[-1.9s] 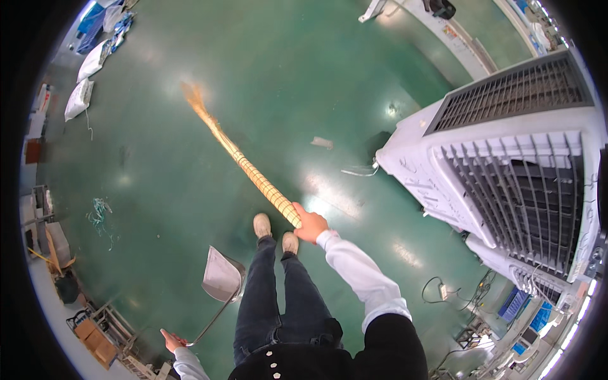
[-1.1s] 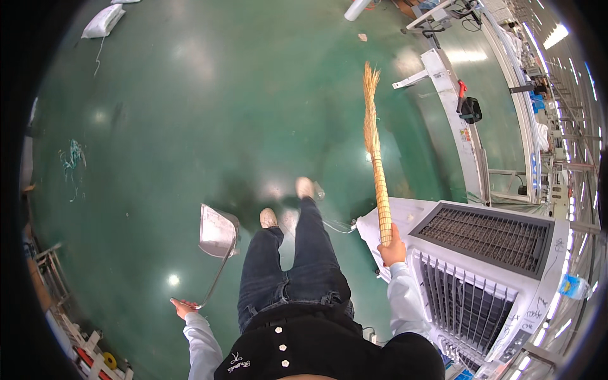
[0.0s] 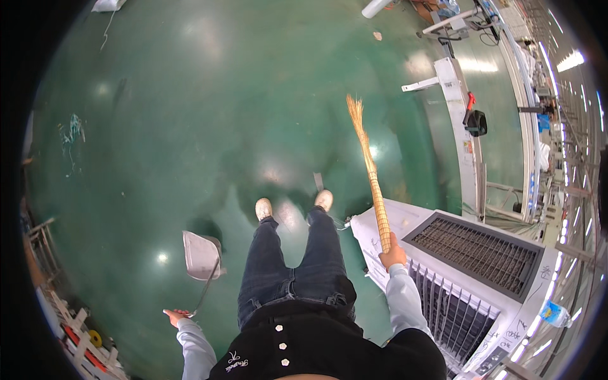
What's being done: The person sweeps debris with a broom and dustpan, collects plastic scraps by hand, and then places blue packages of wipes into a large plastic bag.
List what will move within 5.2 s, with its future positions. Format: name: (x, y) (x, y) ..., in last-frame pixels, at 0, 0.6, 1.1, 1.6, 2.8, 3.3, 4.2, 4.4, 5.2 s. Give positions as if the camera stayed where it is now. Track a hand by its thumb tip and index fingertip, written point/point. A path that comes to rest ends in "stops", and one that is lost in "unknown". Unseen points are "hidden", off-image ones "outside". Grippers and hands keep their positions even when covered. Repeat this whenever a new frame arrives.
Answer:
straw broom: (371, 169) (378, 188) (245, 162) (212, 208) (318, 115) (172, 122) (68, 112) (53, 124) (36, 147)
long-handled metal dustpan: (202, 256) (211, 219) (216, 209) (216, 209) (216, 209) (215, 209) (158, 225) (150, 226) (81, 179)
translucent plastic scrap: (318, 180) (318, 180) (318, 180) (316, 180) (58, 94) stops
left hand: (162, 308)/(174, 309) (160, 284)/(171, 285) (265, 224)/(260, 224) (228, 240)/(231, 242) (223, 243)/(204, 247) (196, 252)/(203, 256) (126, 275)/(141, 275) (112, 274)/(126, 273) (46, 191)/(47, 196)
right hand: (384, 255)/(394, 232) (388, 269)/(399, 246) (280, 239)/(282, 226) (317, 189)/(323, 186) (338, 198)/(342, 179) (193, 142)/(195, 147) (68, 119)/(70, 119) (56, 125)/(58, 125) (37, 131)/(40, 132)

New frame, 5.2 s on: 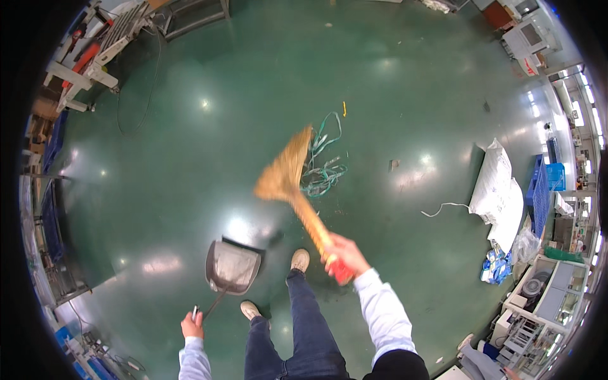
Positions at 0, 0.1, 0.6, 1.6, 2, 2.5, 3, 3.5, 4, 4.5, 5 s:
straw broom: (296, 198) (307, 146) (356, 177) (339, 217) (275, 210) (266, 194) (252, 175) (239, 195) (257, 98) (278, 171) (448, 200)
long-handled metal dustpan: (234, 267) (244, 252) (265, 205) (279, 173) (264, 175) (254, 167) (230, 156) (223, 153) (198, 163) (225, 155) (369, 128)
translucent plastic scrap: (393, 165) (393, 165) (393, 165) (393, 165) (393, 165) (393, 165) (393, 165) (393, 165) (393, 165) (393, 165) (423, 153)
tangle of green plastic straps: (323, 166) (323, 166) (316, 181) (287, 190) (268, 185) (260, 173) (237, 164) (226, 157) (201, 171) (217, 164) (344, 129)
left hand: (199, 313)/(194, 320) (206, 297)/(198, 305) (254, 236)/(238, 238) (265, 201)/(249, 194) (261, 209)/(249, 196) (232, 195)/(222, 184) (222, 177)/(211, 175) (199, 190)/(192, 178) (170, 185)/(163, 189) (198, 173)/(186, 176) (363, 136)/(348, 131)
right hand: (324, 243)/(322, 231) (337, 192)/(331, 191) (391, 235)/(382, 229) (328, 314)/(343, 293) (254, 288)/(271, 275) (241, 269)/(262, 257) (256, 243)/(269, 223) (219, 252)/(237, 242) (267, 151)/(273, 142) (324, 273)/(329, 237) (433, 242)/(435, 235)

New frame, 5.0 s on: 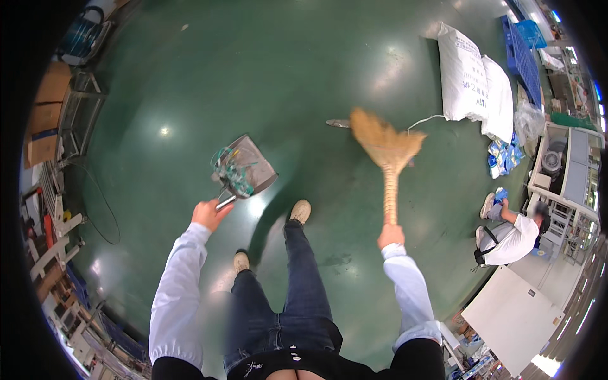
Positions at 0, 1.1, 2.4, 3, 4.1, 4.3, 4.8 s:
straw broom: (390, 171) (370, 181) (365, 244) (377, 238) (375, 237) (369, 236) (363, 189)
long-handled metal dustpan: (246, 167) (281, 123) (273, 140) (273, 140) (273, 140) (273, 140) (257, 153)
translucent plastic scrap: (339, 123) (327, 97) (320, 121) (311, 119) hidden hidden hidden
tangle of green plastic straps: (234, 171) (269, 128) (262, 141) (262, 141) (262, 141) (262, 141) (251, 153)
left hand: (231, 206)/(219, 208) (263, 172)/(247, 162) (318, 127)/(319, 125) (326, 125)/(326, 124) (267, 165)/(262, 166) (249, 191)/(235, 190) (226, 224)/(210, 230)
right hand: (385, 234)/(388, 222) (390, 272)/(392, 245) (348, 283)/(357, 280) (348, 283)/(361, 279) (351, 306)/(369, 294) (352, 309)/(370, 294) (367, 280)/(379, 261)

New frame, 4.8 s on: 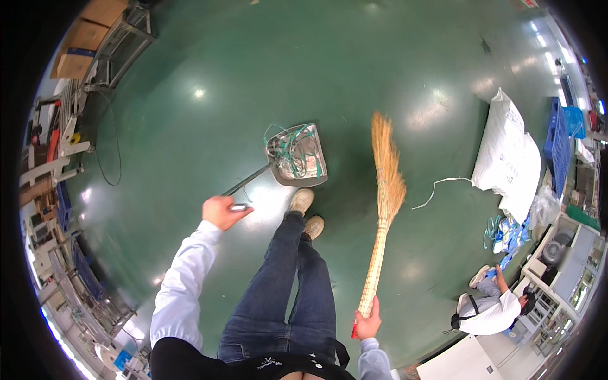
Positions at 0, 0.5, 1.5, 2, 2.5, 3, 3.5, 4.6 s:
straw broom: (384, 225) (344, 167) (369, 283) (406, 311) (425, 299) hidden hidden hidden
long-handled metal dustpan: (297, 155) (215, 218) (271, 223) (471, 205) (547, 219) (569, 217) (577, 197) (572, 232)
tangle of green plastic straps: (291, 152) (214, 217) (264, 216) (461, 196) (545, 214) (568, 214) (576, 196) (569, 231)
left hand: (245, 212)/(226, 213) (186, 269)/(179, 281) (204, 255)/(191, 264) (509, 220)/(498, 226) (590, 217)/(586, 219) unknown
right hand: (358, 312)/(375, 297) (331, 256)/(340, 234) (335, 348)/(352, 341) (394, 341)/(398, 341) (452, 315)/(447, 317) (580, 232)/(584, 232) (594, 224)/(592, 222) (576, 254)/(575, 249)

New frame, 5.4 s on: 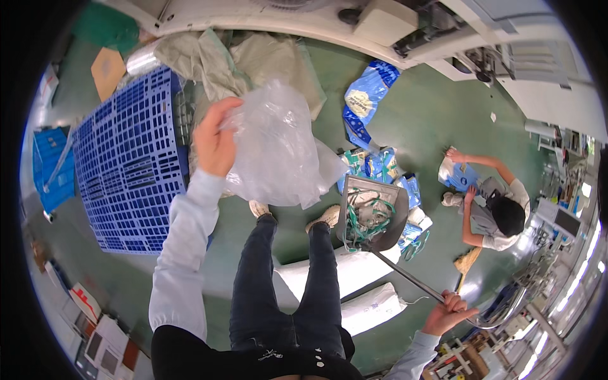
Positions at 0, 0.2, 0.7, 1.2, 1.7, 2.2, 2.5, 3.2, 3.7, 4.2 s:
long-handled metal dustpan: (372, 215) (402, 224) (472, 236) (435, 248) (382, 318) outside outside (454, 347) (479, 311) (474, 332)
tangle of green plastic straps: (368, 218) (395, 228) (466, 243) (439, 256) (394, 319) outside outside (386, 283) (381, 245) (374, 244)
large clear plastic bag: (277, 147) (300, 118) (336, 166) (310, 171) (293, 168) (307, 191) (303, 195) (329, 190) (360, 190) (369, 191)
left hand: (223, 129)/(234, 106) (284, 259)/(314, 244) (312, 181)/(278, 169) (310, 221)/(302, 206) (333, 215)/(333, 203) (346, 276)/(339, 243) (364, 253)/(363, 222) (374, 232)/(370, 200) (438, 268)/(453, 235) (449, 259)/(460, 229)
right hand: (478, 310)/(456, 312) (486, 319)/(467, 320) (528, 352)/(514, 346) unknown

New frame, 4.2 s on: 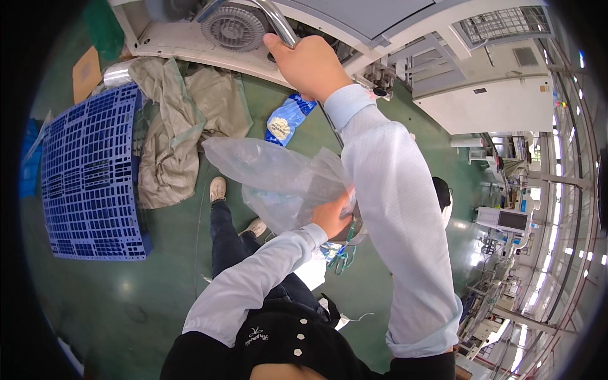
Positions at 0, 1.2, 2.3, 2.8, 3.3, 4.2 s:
long-handled metal dustpan: (340, 204) (358, 218) (350, 211) (355, 213) (361, 185) (383, 197)
tangle of green plastic straps: (277, 205) hidden hidden hidden (276, 202) (248, 196)
large clear plastic bag: (280, 183) (286, 185) (277, 188) (283, 191) (268, 188) (244, 187)
left hand: (347, 218)/(348, 188) (340, 222)/(348, 187) (343, 223)/(331, 187) (334, 224)/(327, 193) (251, 186)/(244, 159) (183, 189)/(186, 168)
right hand: (264, 38)/(294, 74) (310, 32)/(321, 67) (298, 48)/(313, 78) (315, 40)/(324, 69) (356, 62)/(362, 89) (444, 140)/(440, 165)

